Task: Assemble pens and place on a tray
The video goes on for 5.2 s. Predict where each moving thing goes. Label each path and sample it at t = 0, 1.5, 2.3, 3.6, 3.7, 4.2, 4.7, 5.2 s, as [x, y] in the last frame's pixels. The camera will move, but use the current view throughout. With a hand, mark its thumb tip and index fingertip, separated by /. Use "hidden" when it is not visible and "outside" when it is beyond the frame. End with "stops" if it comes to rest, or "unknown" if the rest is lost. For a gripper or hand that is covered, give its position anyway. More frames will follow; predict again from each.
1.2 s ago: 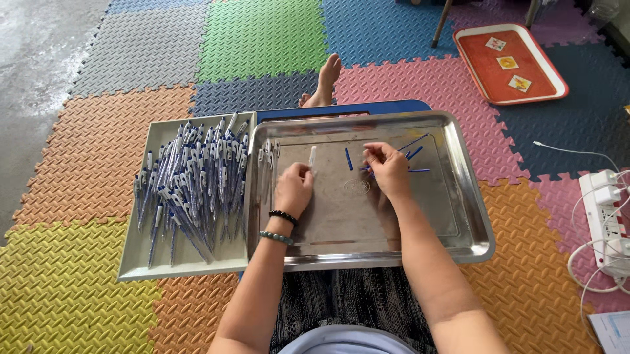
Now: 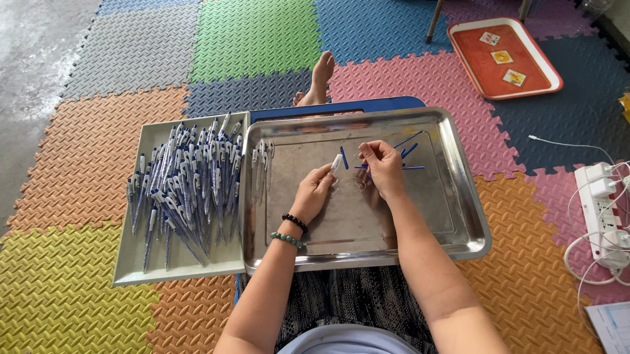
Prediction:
left hand: [332, 174]/[336, 164] [333, 182]/[335, 170] [320, 175]/[327, 169] [330, 182]/[336, 177] [330, 181]/[336, 176] [327, 179]/[333, 172] [324, 176]/[329, 170] [323, 176]/[328, 170]
right hand: [360, 143]/[360, 149] [343, 156]/[344, 160] [354, 156]/[355, 156] [363, 142]/[369, 137] [353, 148]/[358, 143] [343, 157]/[342, 154] [347, 169]/[345, 157] [353, 156]/[356, 152]

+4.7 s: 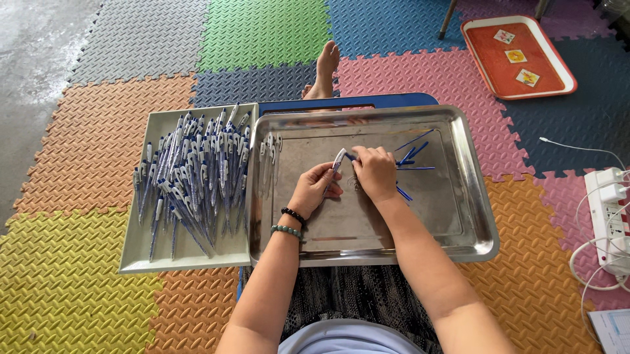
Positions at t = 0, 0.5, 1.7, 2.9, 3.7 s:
short blue pen plunger: [351, 157] [362, 150] [360, 154] [358, 153] [353, 157]
right hand: [355, 163]/[353, 151] [362, 150]/[366, 146] [362, 146]/[361, 141] [360, 146]/[358, 146] [353, 153]/[354, 156]

